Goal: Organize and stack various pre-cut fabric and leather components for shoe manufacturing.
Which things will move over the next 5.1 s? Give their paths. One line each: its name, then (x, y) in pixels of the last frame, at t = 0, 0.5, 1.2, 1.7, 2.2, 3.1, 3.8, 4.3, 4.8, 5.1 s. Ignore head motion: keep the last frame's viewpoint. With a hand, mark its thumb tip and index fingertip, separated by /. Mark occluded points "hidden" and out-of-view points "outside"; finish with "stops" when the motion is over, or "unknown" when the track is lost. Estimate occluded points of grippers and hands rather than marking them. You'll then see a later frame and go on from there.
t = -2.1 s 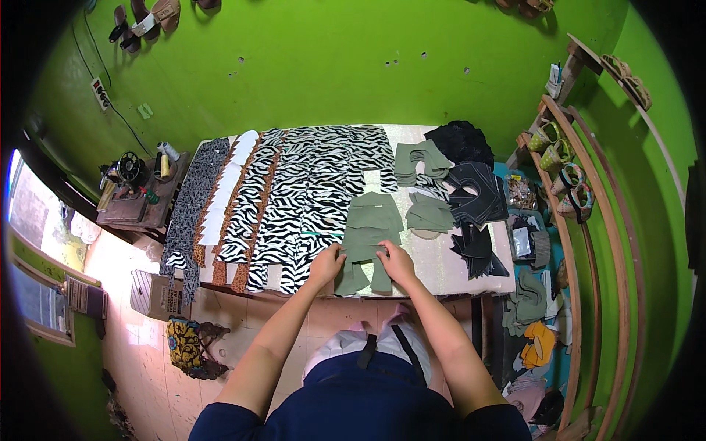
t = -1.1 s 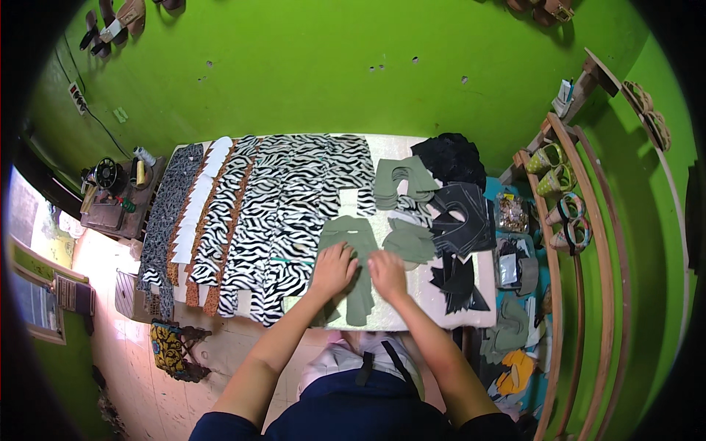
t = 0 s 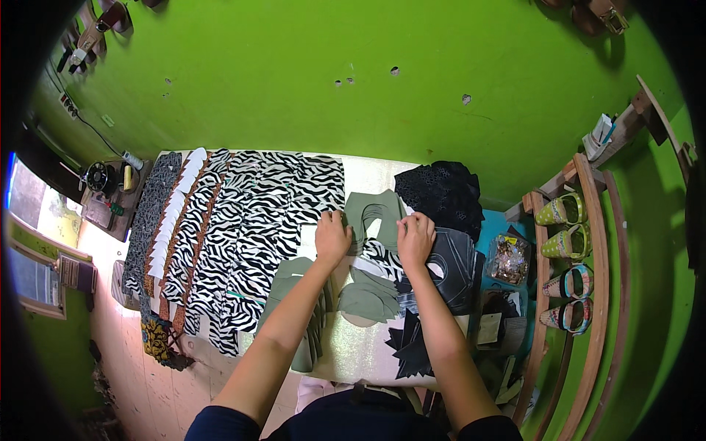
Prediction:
olive green U-shaped fabric piece: (373, 209) (359, 234) (352, 312) (357, 339) (350, 342) (352, 341) (352, 341) (352, 341) (353, 341) (336, 332)
small olive green fabric piece: hidden hidden (363, 313) (363, 313) (363, 313) (359, 327) (350, 334) (353, 335) (353, 337) (336, 326)
left hand: (349, 229)/(339, 213) (341, 227)/(345, 220) (331, 312)/(333, 308) (343, 337)/(337, 315) (353, 339)/(347, 319) (349, 320)/(346, 314) (339, 335)/(330, 331) (339, 334)/(336, 321) (339, 334)/(335, 329) (318, 332)/(314, 318)
right hand: (402, 224)/(407, 222) (390, 231)/(382, 221) (381, 322)/(385, 314) (369, 355)/(378, 343) (357, 341)/(363, 325) (370, 328)/(372, 325) (362, 334)/(362, 321) (364, 335)/(369, 321) (372, 336)/(372, 330) (353, 333)/(350, 323)

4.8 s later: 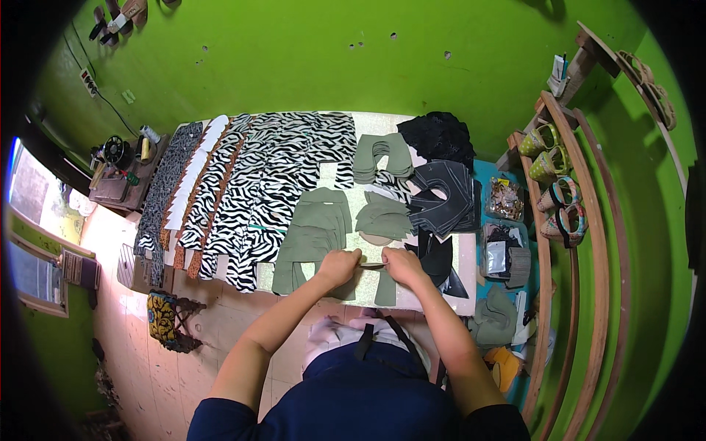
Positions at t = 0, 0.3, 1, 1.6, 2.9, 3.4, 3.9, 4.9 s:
olive green U-shaped fabric piece: (371, 270) (355, 253) (311, 260) stops
small olive green fabric piece: (371, 265) (355, 246) (314, 252) (318, 248) hidden hidden hidden hidden
olive green U-shaped fabric piece: (382, 147) (382, 147) (382, 147) (382, 147) (382, 148) (376, 176) (373, 245) (370, 263)
left hand: (357, 263)/(353, 259) (338, 252)/(334, 241) (294, 258)/(292, 246) (303, 287)/(305, 264) (359, 157)/(352, 157) (352, 174)/(346, 177) (350, 259)/(347, 254) (370, 235)/(366, 231)
right hand: (388, 264)/(388, 258) (372, 252)/(368, 243) (333, 259)/(334, 247) (311, 282)/(317, 261) (402, 159)/(405, 158) (404, 169)/(407, 166) (395, 260)/(402, 253) (388, 232)/(391, 222)

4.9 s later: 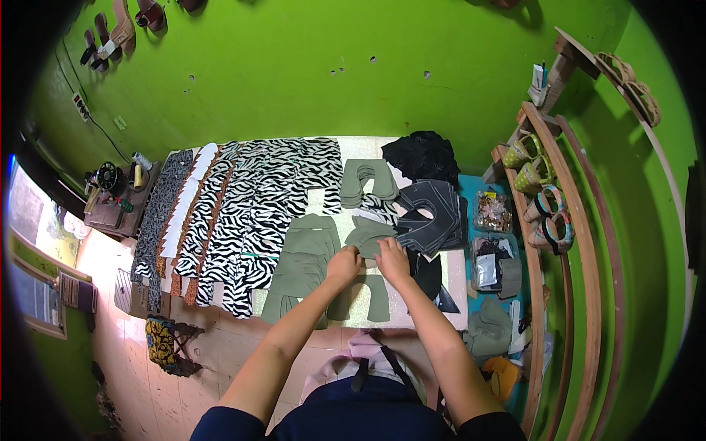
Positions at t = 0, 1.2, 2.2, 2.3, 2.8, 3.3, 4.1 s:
olive green U-shaped fabric piece: (363, 282) (363, 282) (360, 286) (361, 287) (323, 281) (305, 284) (309, 286)
small olive green fabric piece: (368, 252) (358, 281) (359, 281) (361, 282) (323, 276) (304, 279) (303, 279)
left hand: (360, 257)/(355, 253) (344, 283)/(342, 279) (343, 281)/(342, 275) (344, 283)/(343, 279) (305, 281)/(303, 279) (285, 288)/(283, 279) (296, 308)/(296, 283)
right hand: (377, 253)/(379, 243) (369, 283)/(371, 275) (372, 285)/(376, 275) (372, 284)/(376, 275) (335, 282)/(334, 272) (319, 287)/(320, 275) (301, 303)/(303, 281)

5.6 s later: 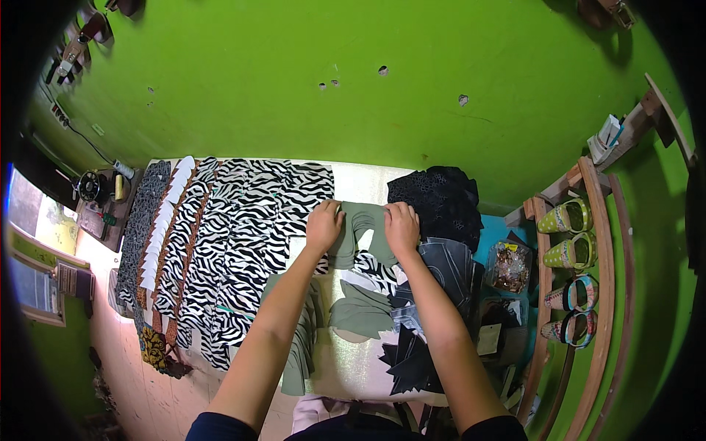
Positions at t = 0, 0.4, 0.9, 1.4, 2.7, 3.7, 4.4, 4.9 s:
olive green U-shaped fabric piece: (363, 214) (359, 218) (347, 288) (343, 344) (346, 337) (346, 337) (342, 338) (330, 343)
small olive green fabric piece: (361, 320) (361, 320) (361, 320) (361, 320) (357, 318) (341, 342) (340, 341) (325, 349)
left hand: (343, 212)/(338, 206) (344, 220)/(343, 203) (327, 289)/(324, 281) (325, 343)/(323, 337) (348, 316)/(347, 311) (325, 341)/(319, 334) (321, 334)/(324, 328) (307, 356)/(304, 344)
right hand: (385, 215)/(387, 207) (374, 225)/(373, 222) (375, 292)/(378, 283) (358, 348)/(361, 340) (368, 322)/(367, 316) (359, 339)/(359, 332) (355, 339)/(353, 329) (337, 349)/(339, 341)

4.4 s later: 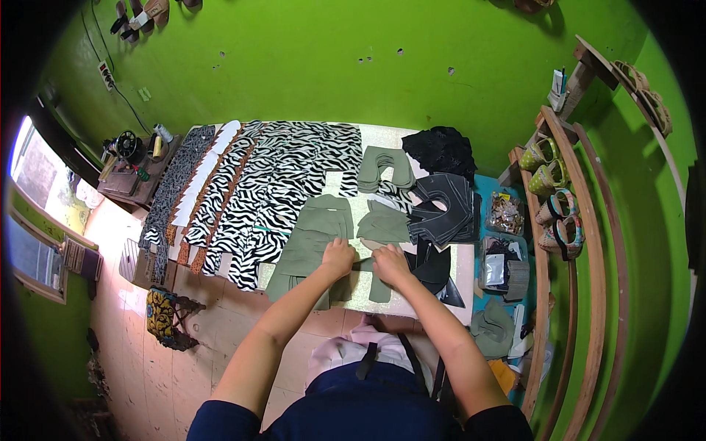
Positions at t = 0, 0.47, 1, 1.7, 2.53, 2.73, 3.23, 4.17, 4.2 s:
olive green U-shaped fabric piece: (364, 268) (354, 261) (308, 265) stops
small olive green fabric piece: (364, 263) (354, 256) (309, 258) (320, 258) hidden hidden hidden hidden hidden
olive green U-shaped fabric piece: (386, 159) (386, 159) (386, 159) (386, 159) (386, 159) (387, 158) (388, 156) (362, 184) (360, 186)
left hand: (346, 258)/(349, 254) (337, 263)/(335, 255) (289, 257)/(288, 250) (339, 228)/(338, 227) (372, 181)/(357, 175) (371, 182)/(356, 175) (366, 175)/(358, 164) (350, 182)/(350, 179) (346, 184)/(346, 181)
right hand: (377, 263)/(375, 255) (364, 258)/(365, 254) (327, 261)/(329, 254) (380, 226)/(385, 232) (403, 179)/(411, 178) (402, 180)/(408, 180) (408, 172)/(413, 168) (374, 188)/(374, 184) (375, 191)/(375, 188)

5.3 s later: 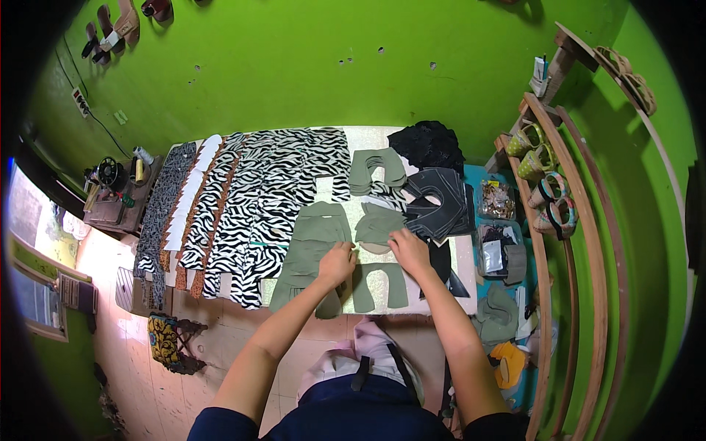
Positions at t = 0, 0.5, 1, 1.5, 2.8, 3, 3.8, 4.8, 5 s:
olive green U-shaped fabric piece: (378, 273) (378, 273) (378, 273) (378, 273) (378, 273) (378, 273) (332, 260) (323, 270) (320, 274)
small olive green fabric piece: (377, 230) (384, 233) (387, 231) (388, 233) (378, 270) (377, 270) (332, 253) (323, 262) (314, 262)
left hand: (354, 254)/(351, 246) (377, 231)/(375, 221) (380, 232)/(379, 223) (380, 234)/(381, 228) (369, 276)/(363, 269) (367, 273)/(364, 264) (315, 260)/(310, 247) (318, 275)/(315, 263) (351, 255)/(351, 244)
right hand: (389, 245)/(391, 239) (391, 230)/(392, 221) (393, 233)/(396, 229) (395, 233)/(398, 234) (388, 274)/(389, 266) (387, 270)/(388, 260) (347, 256)/(347, 246) (328, 274)/(327, 260) (384, 228)/(384, 208)

